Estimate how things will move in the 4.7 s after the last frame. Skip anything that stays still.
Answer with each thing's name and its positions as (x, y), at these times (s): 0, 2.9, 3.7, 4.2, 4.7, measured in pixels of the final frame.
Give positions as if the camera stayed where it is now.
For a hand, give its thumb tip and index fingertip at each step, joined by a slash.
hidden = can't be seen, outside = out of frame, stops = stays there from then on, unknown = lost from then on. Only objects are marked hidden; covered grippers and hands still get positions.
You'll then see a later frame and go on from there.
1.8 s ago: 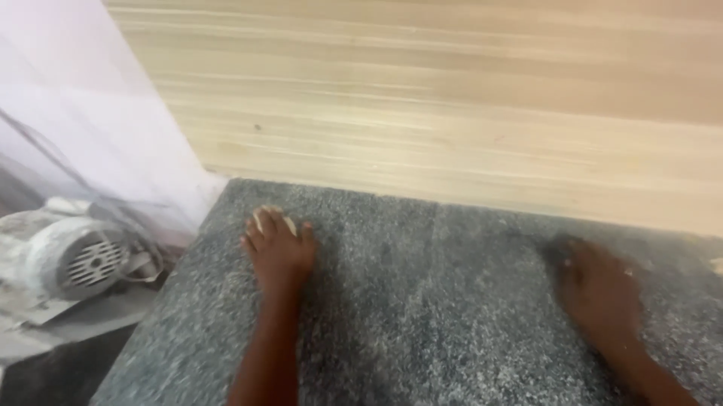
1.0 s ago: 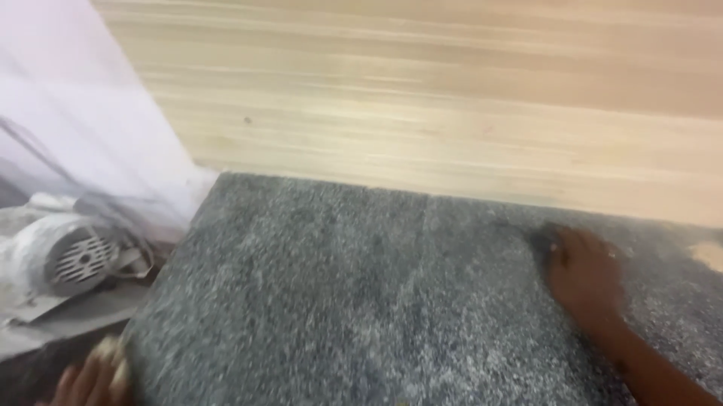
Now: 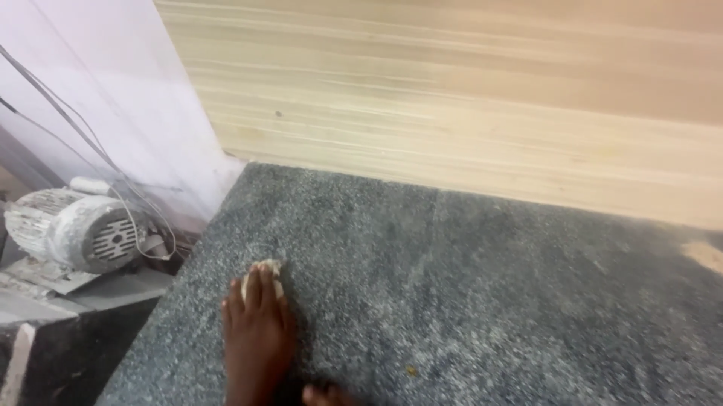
cream-colored rag: (263, 279) hidden (269, 196) (492, 238) (442, 285)
dark gray rag: hidden (547, 286) (507, 322) (512, 327) (455, 375)

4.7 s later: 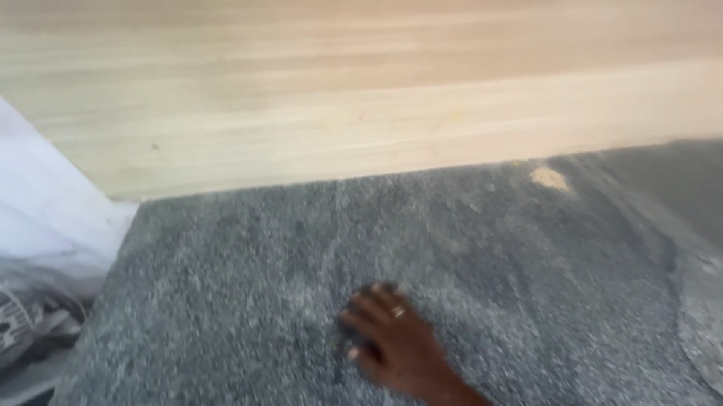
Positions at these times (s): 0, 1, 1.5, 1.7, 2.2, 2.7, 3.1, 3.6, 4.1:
cream-colored rag: (337, 257) outside (334, 266) (323, 263) (284, 279) (561, 251) (490, 246) (563, 278) (673, 253)
dark gray rag: (359, 327) (492, 278) (397, 269) (451, 241) (587, 364) (610, 272) outside outside (718, 263)
left hand: (244, 394)/(223, 368) outside (368, 280)/(346, 260) (343, 285)/(323, 263) (321, 288)/(293, 269) (587, 284)/(564, 257) (536, 250)/(500, 235) (594, 296)/(559, 269) (690, 282)/(664, 246)
right hand: (355, 348)/(353, 310) (503, 288)/(505, 260) (397, 285)/(393, 259) (454, 245)/(451, 228) (597, 385)/(578, 349) (614, 301)/(597, 271) outside outside (715, 298)/(706, 266)

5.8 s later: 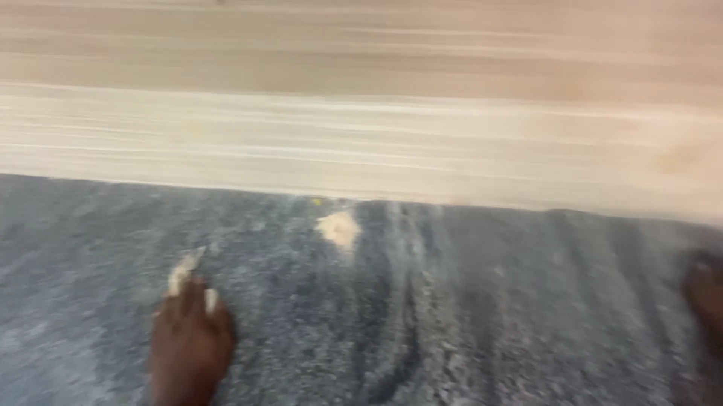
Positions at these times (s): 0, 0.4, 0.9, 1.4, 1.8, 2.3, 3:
cream-colored rag: (188, 280) (196, 279) (188, 259) (218, 240) (241, 225) (228, 238) (227, 238)
dark gray rag: (698, 265) (467, 203) (462, 239) (458, 238) (424, 239) (352, 245) (274, 266)
left hand: (213, 303)/(189, 280) (225, 303)/(202, 281) (214, 265)/(170, 263) (300, 212)/(290, 198) (245, 251)/(243, 243) (235, 268)/(223, 247) (237, 273)/(223, 252)
right hand: (673, 262)/(676, 249) (458, 205)/(482, 197) (454, 239)/(473, 232) (451, 239)/(467, 232) (424, 246)/(420, 235) (339, 256)/(346, 246) (267, 279)/(273, 262)

